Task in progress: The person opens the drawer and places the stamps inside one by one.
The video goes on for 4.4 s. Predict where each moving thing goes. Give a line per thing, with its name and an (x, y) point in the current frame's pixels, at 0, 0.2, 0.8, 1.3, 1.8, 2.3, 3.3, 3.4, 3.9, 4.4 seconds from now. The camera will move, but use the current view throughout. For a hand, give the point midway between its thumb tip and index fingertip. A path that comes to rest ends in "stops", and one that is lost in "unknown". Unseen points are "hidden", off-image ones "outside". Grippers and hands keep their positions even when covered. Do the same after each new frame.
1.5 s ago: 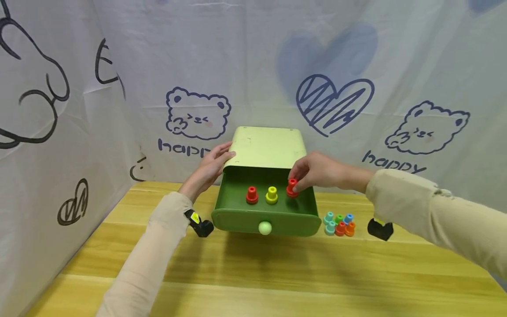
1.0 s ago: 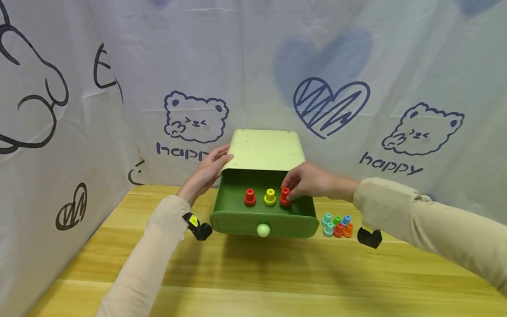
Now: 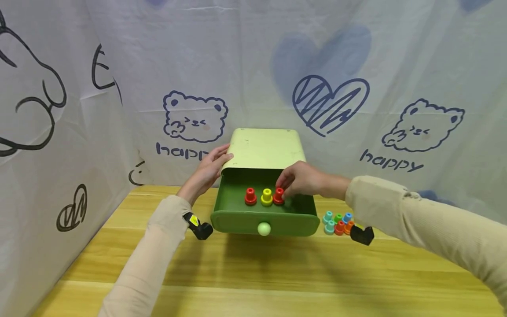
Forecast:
green drawer with round knob: (265, 213) (265, 213) (265, 213) (265, 213) (265, 213) (265, 207) (266, 185) (266, 183) (265, 178) (265, 177)
right hand: (278, 191) (278, 187) (272, 204) (268, 229) (261, 234) (258, 226) (259, 196) (259, 195) (261, 186) (262, 186)

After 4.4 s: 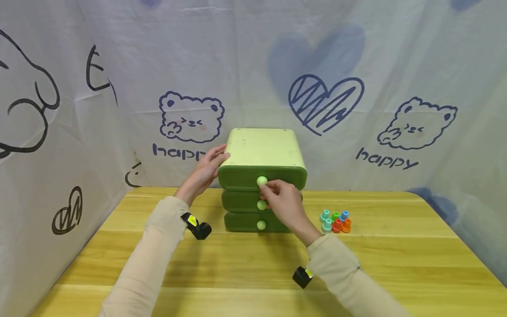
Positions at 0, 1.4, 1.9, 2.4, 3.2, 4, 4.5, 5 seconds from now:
green drawer with round knob: (260, 202) (261, 203) (262, 205) (262, 210) (262, 219) (262, 226) stops
right hand: (259, 185) (259, 210) (258, 213) (258, 222) (258, 236) (258, 247) (257, 252) (262, 260)

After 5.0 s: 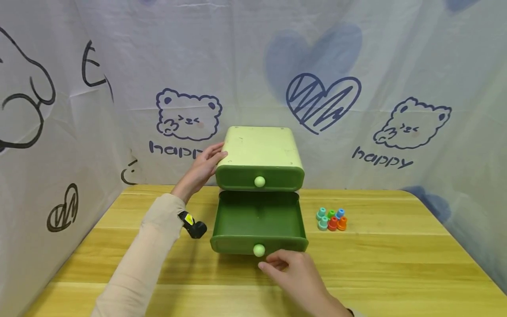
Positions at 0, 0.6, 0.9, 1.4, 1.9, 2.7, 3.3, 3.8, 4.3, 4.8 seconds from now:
orange stamp: (342, 225) (342, 225) (342, 225) (342, 225) (342, 225) (343, 223) (344, 207) (331, 204) (317, 198) (301, 202)
right hand: (259, 258) (310, 210) (331, 201) (340, 205) (338, 215) (336, 220) (336, 202) (323, 202) (310, 199) (296, 203)

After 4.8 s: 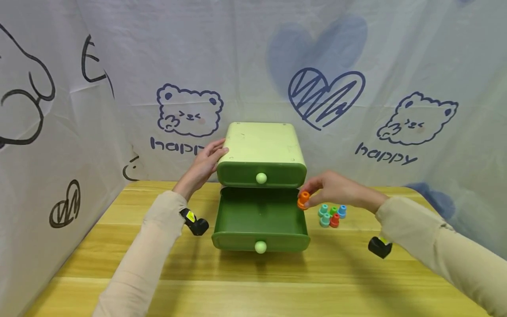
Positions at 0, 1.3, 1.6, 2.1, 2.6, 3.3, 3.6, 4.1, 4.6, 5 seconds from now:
orange stamp: (303, 200) (260, 214) (256, 216) stops
right hand: (298, 200) (258, 214) (253, 215) (252, 217) (259, 208) (299, 190) (314, 191) (324, 199) (330, 202) (330, 210)

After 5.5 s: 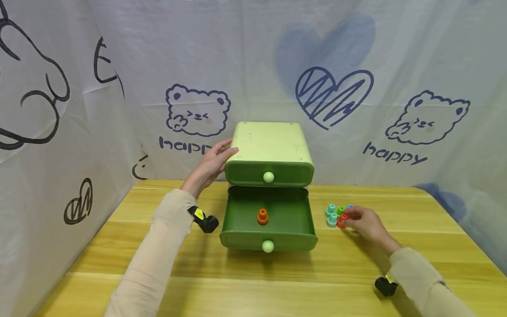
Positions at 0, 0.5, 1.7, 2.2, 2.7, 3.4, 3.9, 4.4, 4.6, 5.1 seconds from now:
coral red stamp: (342, 221) (342, 222) (338, 210) (328, 204) (319, 199) (300, 207) (288, 211) (278, 215) (276, 215) (271, 216)
right hand: (336, 215) (335, 217) (330, 207) (320, 201) (313, 199) (296, 207) (285, 209) (276, 212) (273, 213) (268, 213)

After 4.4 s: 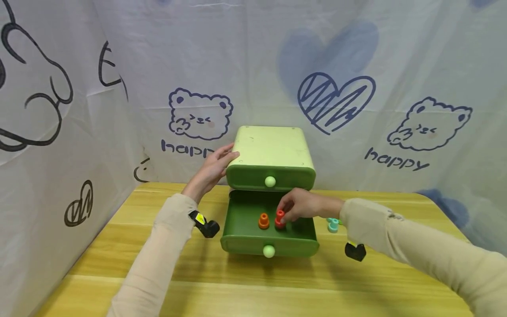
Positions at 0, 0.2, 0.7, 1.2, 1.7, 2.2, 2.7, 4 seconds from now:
right hand: (277, 216) (274, 217) (269, 217) (272, 216) (279, 208) (298, 197) (320, 197) (326, 219)

